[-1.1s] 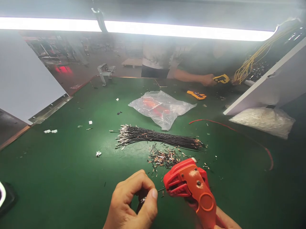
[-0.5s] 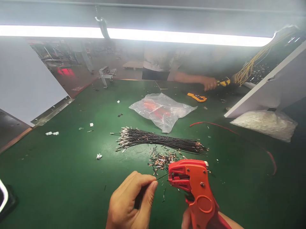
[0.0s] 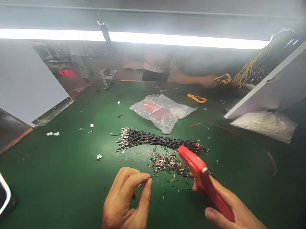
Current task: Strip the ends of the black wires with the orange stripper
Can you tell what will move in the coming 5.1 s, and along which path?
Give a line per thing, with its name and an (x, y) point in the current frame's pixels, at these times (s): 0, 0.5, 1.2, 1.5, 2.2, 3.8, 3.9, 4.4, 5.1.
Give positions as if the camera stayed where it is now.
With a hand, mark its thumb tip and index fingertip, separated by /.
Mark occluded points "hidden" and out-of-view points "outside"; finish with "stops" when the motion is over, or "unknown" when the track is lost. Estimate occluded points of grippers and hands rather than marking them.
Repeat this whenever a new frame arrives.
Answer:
orange and red wire stripper: (207, 183) (174, 220) (180, 216) (180, 216) (180, 216) (189, 188) (189, 188) (188, 198) (183, 199)
short black wire: (150, 177) (159, 187) (180, 207) (179, 204) (176, 199) hidden hidden (167, 206) (170, 210)
left hand: (145, 181)/(150, 183) (149, 186)/(157, 192) (164, 197)/(174, 213) unknown
right hand: (206, 209)/(192, 180) (190, 212)/(178, 200) (192, 203)/(189, 210) (198, 192)/(194, 196) (193, 197)/(188, 201) outside/(172, 199) outside/(172, 201) outside outside

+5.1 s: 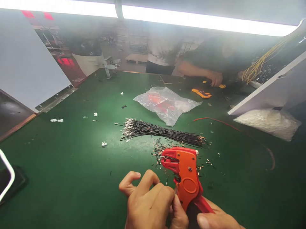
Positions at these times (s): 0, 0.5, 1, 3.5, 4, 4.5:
orange and red wire stripper: (188, 183) (188, 183) (184, 183) hidden hidden (195, 171)
short black wire: (175, 192) (174, 189) (173, 188) (171, 173) (172, 172) (162, 166)
left hand: (164, 190)/(171, 209) (164, 191)/(168, 210) (165, 189)/(168, 208) (168, 172)/(169, 183) (170, 172)/(171, 180) (158, 164)/(159, 172)
right hand: (203, 228)/(168, 214) (194, 216)/(174, 218) (188, 211)/(191, 228) unknown

